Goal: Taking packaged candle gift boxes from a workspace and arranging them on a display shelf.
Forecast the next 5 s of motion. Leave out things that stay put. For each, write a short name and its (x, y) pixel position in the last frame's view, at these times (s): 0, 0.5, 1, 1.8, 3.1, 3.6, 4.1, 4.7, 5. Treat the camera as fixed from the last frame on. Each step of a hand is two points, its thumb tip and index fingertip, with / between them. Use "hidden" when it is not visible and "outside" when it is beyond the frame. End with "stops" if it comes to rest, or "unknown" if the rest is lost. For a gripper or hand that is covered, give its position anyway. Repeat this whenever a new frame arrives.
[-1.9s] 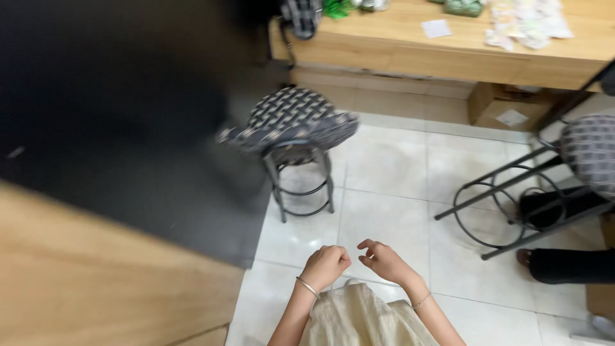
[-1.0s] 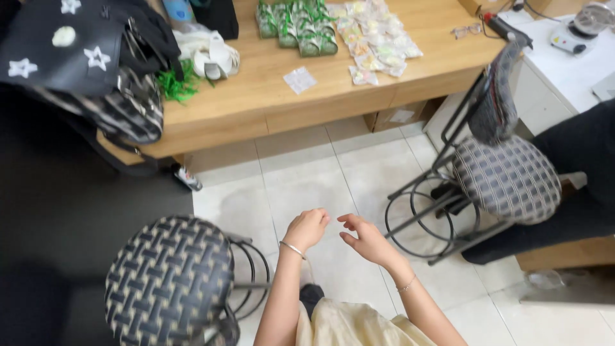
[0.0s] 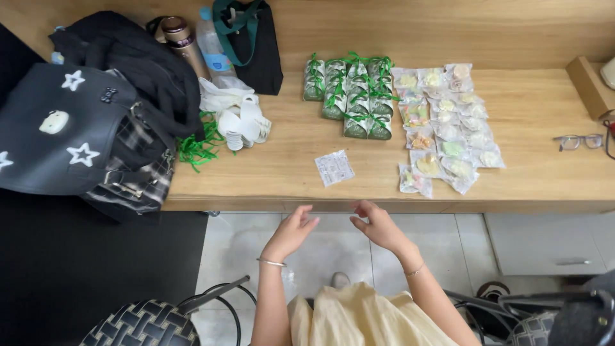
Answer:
green and white gift box with ribbon: (313, 88) (313, 88) (316, 89) (314, 106) (309, 141) (280, 229) outside outside outside
left hand: (317, 222)/(310, 212) (320, 145)/(320, 143) (313, 84)/(310, 76) (306, 88)/(305, 87) (324, 139)/(289, 134) (307, 254)/(257, 256) outside outside outside
right hand: (352, 220)/(352, 207) (355, 169)/(352, 163) (337, 136)/(335, 130) (340, 147)/(337, 140) (326, 129)/(307, 131) (303, 211)/(272, 219) outside outside outside

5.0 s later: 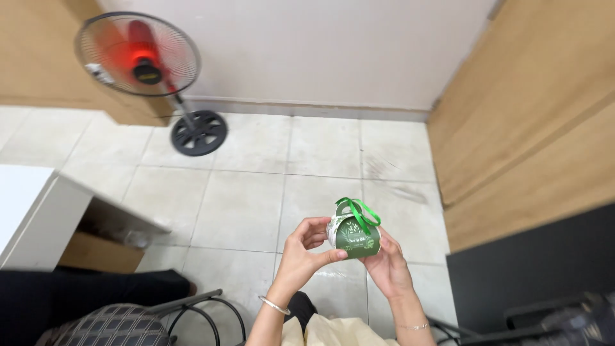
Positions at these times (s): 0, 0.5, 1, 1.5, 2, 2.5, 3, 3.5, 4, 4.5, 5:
green and white gift box with ribbon: (355, 232) (282, 169) (201, 104) (147, 65) (94, 80) outside outside outside outside outside outside
left hand: (347, 254)/(330, 219) (273, 181)/(259, 166) (186, 107)/(177, 102) (138, 68)/(122, 72) (87, 82)/(72, 91) outside outside outside outside outside outside
right hand: (384, 238)/(361, 220) (302, 163)/(289, 161) (216, 95)/(209, 100) (157, 46)/(147, 58) (95, 58)/(90, 71) outside outside outside outside outside outside

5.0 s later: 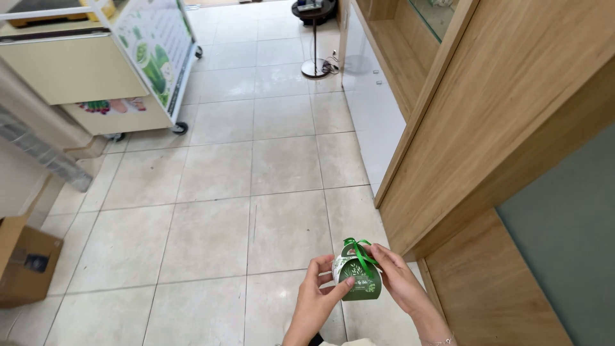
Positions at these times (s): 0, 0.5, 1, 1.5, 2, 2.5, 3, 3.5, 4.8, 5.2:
green and white gift box with ribbon: (357, 273) (336, 151) (353, 93) (418, 12) outside outside outside (455, 1) hidden hidden
left hand: (351, 279)/(333, 256) (328, 143)/(323, 137) (324, 84)/(324, 80) (378, 10)/(382, 6) outside (417, 13)/(434, 2) (420, 18)/(436, 6) (401, 31)/(404, 29) (338, 179)/(344, 192) (372, 288)/(378, 310)
right hand: (376, 247)/(360, 246) (346, 138)/(340, 140) (365, 82)/(361, 81) (431, 4)/(432, 0) outside outside outside (408, 54)/(411, 56) (316, 195)/(319, 204) (339, 307)/(339, 320)

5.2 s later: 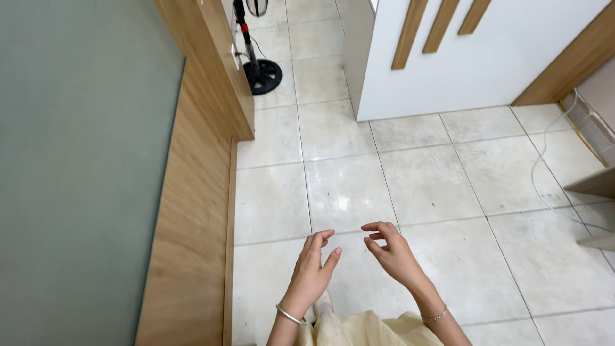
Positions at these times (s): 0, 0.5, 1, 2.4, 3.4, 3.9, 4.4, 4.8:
left hand: (339, 249)/(332, 233) (329, 134)/(322, 125) (335, 42)/(329, 38) outside outside outside outside outside
right hand: (366, 239)/(363, 230) (349, 133)/(348, 129) (346, 41)/(344, 40) outside outside outside outside outside

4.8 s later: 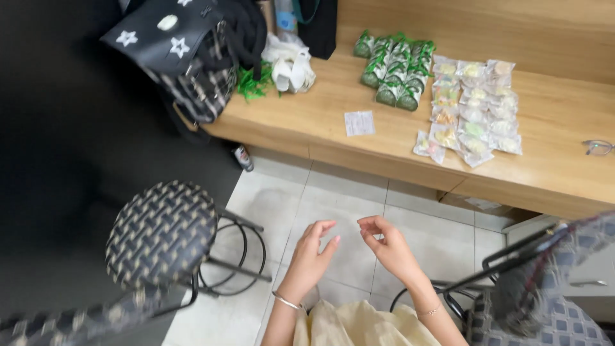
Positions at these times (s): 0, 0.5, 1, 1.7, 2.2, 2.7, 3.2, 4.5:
green and white gift box with ribbon: (364, 45) (364, 45) (364, 45) (368, 49) (364, 48) (373, 31) (368, 35) (220, 301)
left hand: (337, 239)/(333, 223) (341, 139)/(340, 132) (358, 47)/(360, 48) (366, 47)/(367, 34) (362, 37)/(357, 37) (370, 8)/(365, 12) (365, 38)/(349, 29) (245, 318)/outside
right hand: (363, 234)/(360, 225) (375, 153)/(375, 149) (395, 94)/(392, 92) (400, 90)/(397, 89) (392, 85)/(390, 85) (379, 29)/(388, 17) (376, 30)/(370, 26) (236, 277)/(197, 286)

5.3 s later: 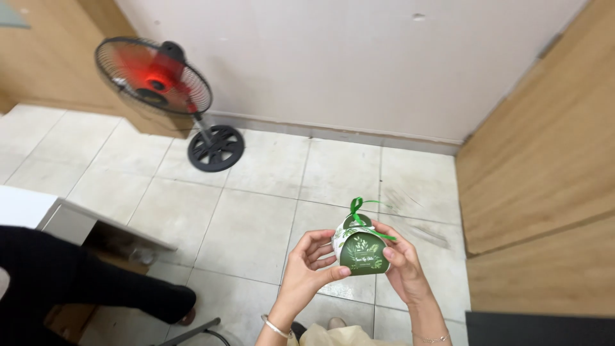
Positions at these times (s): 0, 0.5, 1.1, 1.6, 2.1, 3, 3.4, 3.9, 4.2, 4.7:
green and white gift box with ribbon: (360, 246) (277, 178) (158, 102) (88, 59) (38, 74) outside outside outside outside outside
left hand: (348, 270)/(333, 234) (268, 192)/(252, 177) (149, 109)/(137, 107) (88, 64)/(72, 73) (35, 76)/(22, 86) outside outside outside outside outside
right hand: (386, 250)/(371, 224) (293, 170)/(284, 163) (169, 90)/(165, 95) (91, 42)/(85, 57) (34, 66)/(31, 73) outside outside outside outside outside

